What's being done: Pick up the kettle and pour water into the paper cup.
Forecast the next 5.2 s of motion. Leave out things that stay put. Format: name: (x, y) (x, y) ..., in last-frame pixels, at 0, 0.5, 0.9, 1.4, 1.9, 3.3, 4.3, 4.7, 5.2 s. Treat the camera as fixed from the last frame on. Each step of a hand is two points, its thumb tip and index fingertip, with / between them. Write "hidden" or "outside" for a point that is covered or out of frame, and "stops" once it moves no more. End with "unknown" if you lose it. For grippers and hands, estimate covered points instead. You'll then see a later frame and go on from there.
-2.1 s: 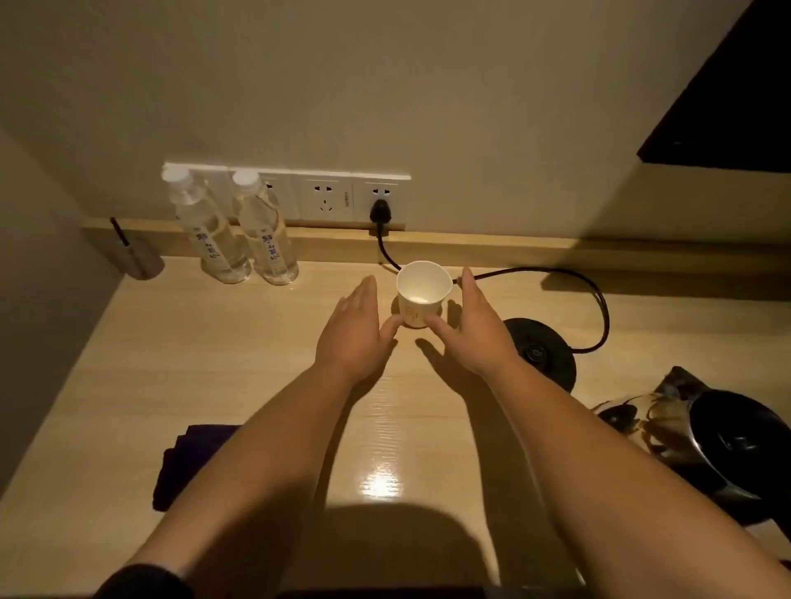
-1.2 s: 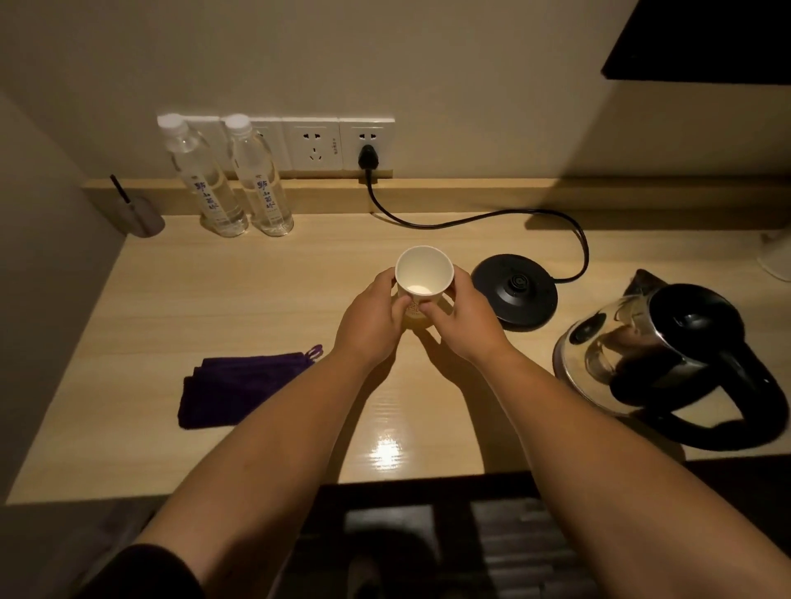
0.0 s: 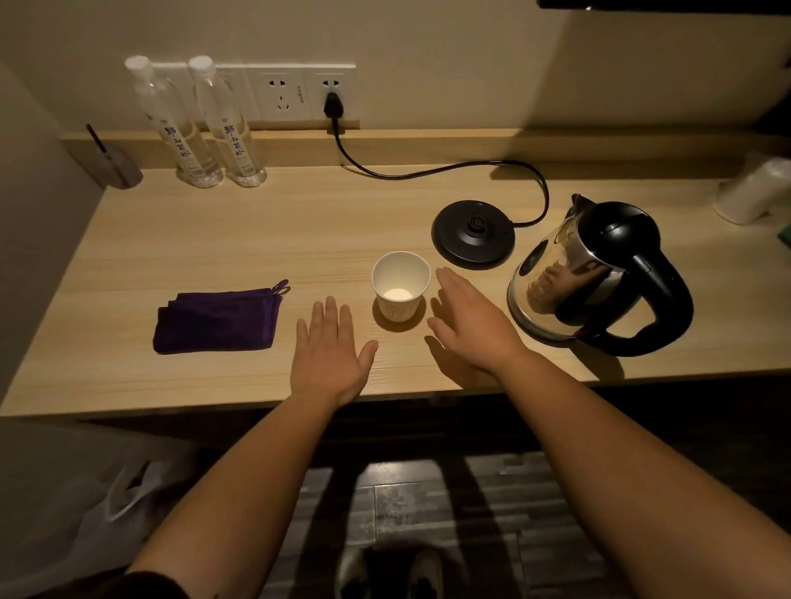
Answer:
steel kettle with black handle: (588, 277) (588, 277) (586, 277) (547, 271) (506, 278) (517, 271) (524, 258) (526, 254) (526, 250)
right hand: (426, 316)/(437, 264) (577, 281)/(587, 232) (638, 295)/(674, 277) (602, 270)/(633, 239) (516, 252)/(525, 204) (471, 233)/(472, 180) (474, 221)/(476, 176) (470, 221)/(476, 173) (468, 216)/(475, 172)

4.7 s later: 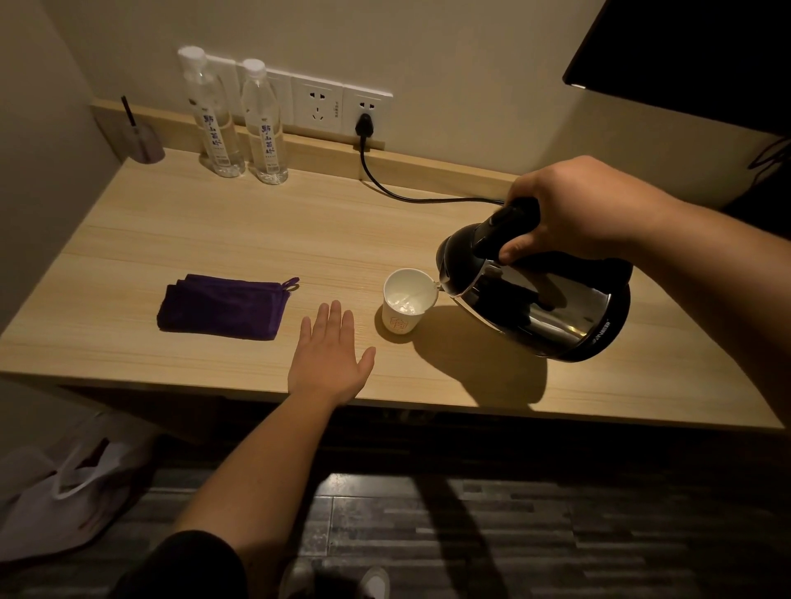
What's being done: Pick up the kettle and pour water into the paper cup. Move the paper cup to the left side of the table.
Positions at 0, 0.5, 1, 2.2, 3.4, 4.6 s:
white paper cup: (408, 300) (408, 300) (408, 300) (408, 300) (408, 300) (382, 186)
steel kettle with black handle: (531, 289) (533, 286) (523, 296) (584, 311) (575, 314) (575, 314)
left hand: (370, 343)/(345, 306) (370, 344)/(345, 306) (370, 344)/(345, 306) (372, 343)/(346, 306) (382, 325)/(363, 294) (370, 202)/(368, 174)
right hand: (494, 253)/(502, 213) (492, 249)/(501, 212) (508, 258)/(513, 217) (634, 326)/(662, 320) (432, 330)/(454, 295) (379, 204)/(390, 172)

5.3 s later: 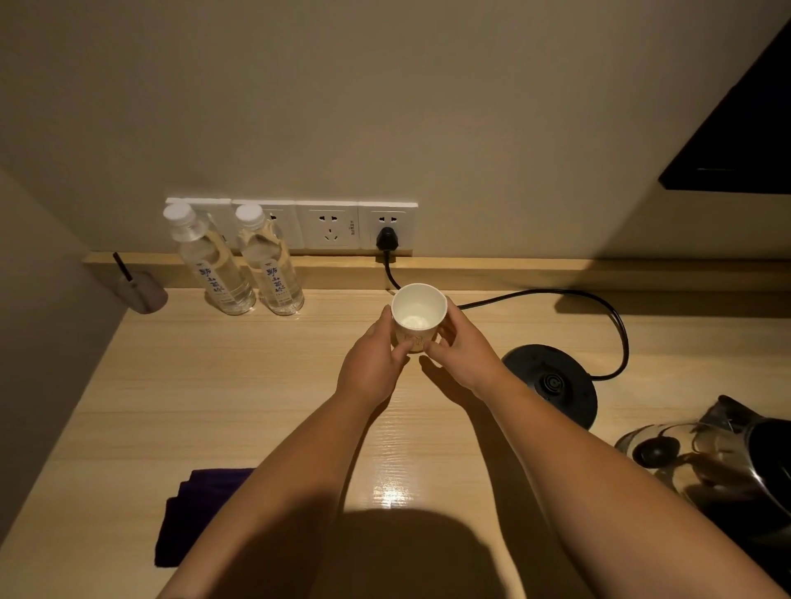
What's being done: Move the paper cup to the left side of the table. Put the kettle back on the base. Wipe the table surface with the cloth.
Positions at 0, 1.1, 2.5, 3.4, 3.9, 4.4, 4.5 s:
steel kettle with black handle: (723, 475) (723, 475) (589, 356) (544, 344) (541, 341) (547, 345) (547, 345)
left hand: (410, 338)/(395, 298) (461, 472)/(428, 415) (465, 473)/(431, 414) (461, 470)/(429, 414) (465, 472)/(429, 413) (381, 552)/(338, 478) (332, 567)/(284, 495)
right hand: (415, 346)/(429, 295) (739, 493)/(735, 408) (709, 409)/(745, 382) (639, 381)/(671, 354) (642, 384)/(681, 326) (424, 571)/(431, 476) (379, 589)/(388, 487)

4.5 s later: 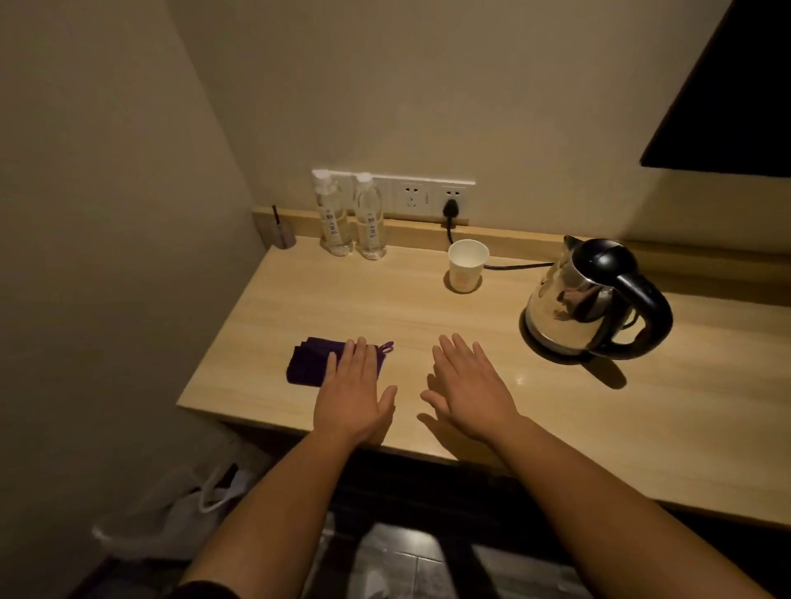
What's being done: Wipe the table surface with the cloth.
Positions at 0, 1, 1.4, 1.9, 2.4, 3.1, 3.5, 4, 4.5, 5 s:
purple cloth: (318, 361) (347, 370) (348, 416) (270, 262) (295, 379) (330, 246) (336, 283) (396, 442) (400, 253) (401, 298)
left hand: (393, 379)/(369, 339) (221, 359)/(190, 357) (209, 350)/(202, 369) (211, 352)/(203, 367) (207, 351)/(201, 369) (210, 353)/(203, 371) (211, 353)/(202, 371) (214, 351)/(194, 363) (258, 362)/(231, 354) (258, 364)/(232, 355)
right hand: (421, 387)/(433, 341) (282, 398)/(295, 353) (307, 418)/(284, 395) (256, 268)/(251, 256) (256, 407)/(243, 384) (314, 251)/(313, 238) (306, 296)/(301, 275) (353, 479)/(346, 448) (385, 257)/(384, 251) (377, 311)/(373, 293)

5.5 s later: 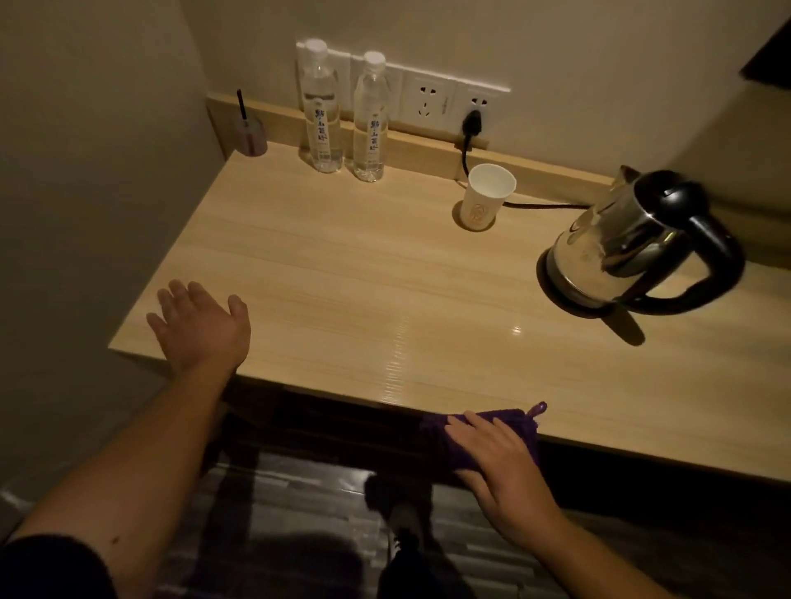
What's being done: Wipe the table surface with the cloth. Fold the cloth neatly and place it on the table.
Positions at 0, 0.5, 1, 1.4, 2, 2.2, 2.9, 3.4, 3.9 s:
purple cloth: (482, 435) (522, 229) (495, 301) (548, 448) (368, 542) (356, 447) (364, 244) (341, 305) (339, 299)
left hand: (231, 298)/(185, 287) (227, 299)/(185, 291) (229, 299)/(185, 290) (231, 310)/(196, 303) (347, 512)/(368, 400) (328, 463)/(359, 384) (306, 236)/(318, 227) (275, 353)/(288, 320) (294, 291)/(279, 302)
right hand: (451, 471)/(437, 431) (518, 239)/(513, 220) (475, 319)/(467, 292) (522, 485)/(506, 441) (369, 552)/(350, 458) (340, 486)/(360, 416) (406, 265)/(400, 255) (348, 361)/(367, 324) (364, 313)/(382, 331)

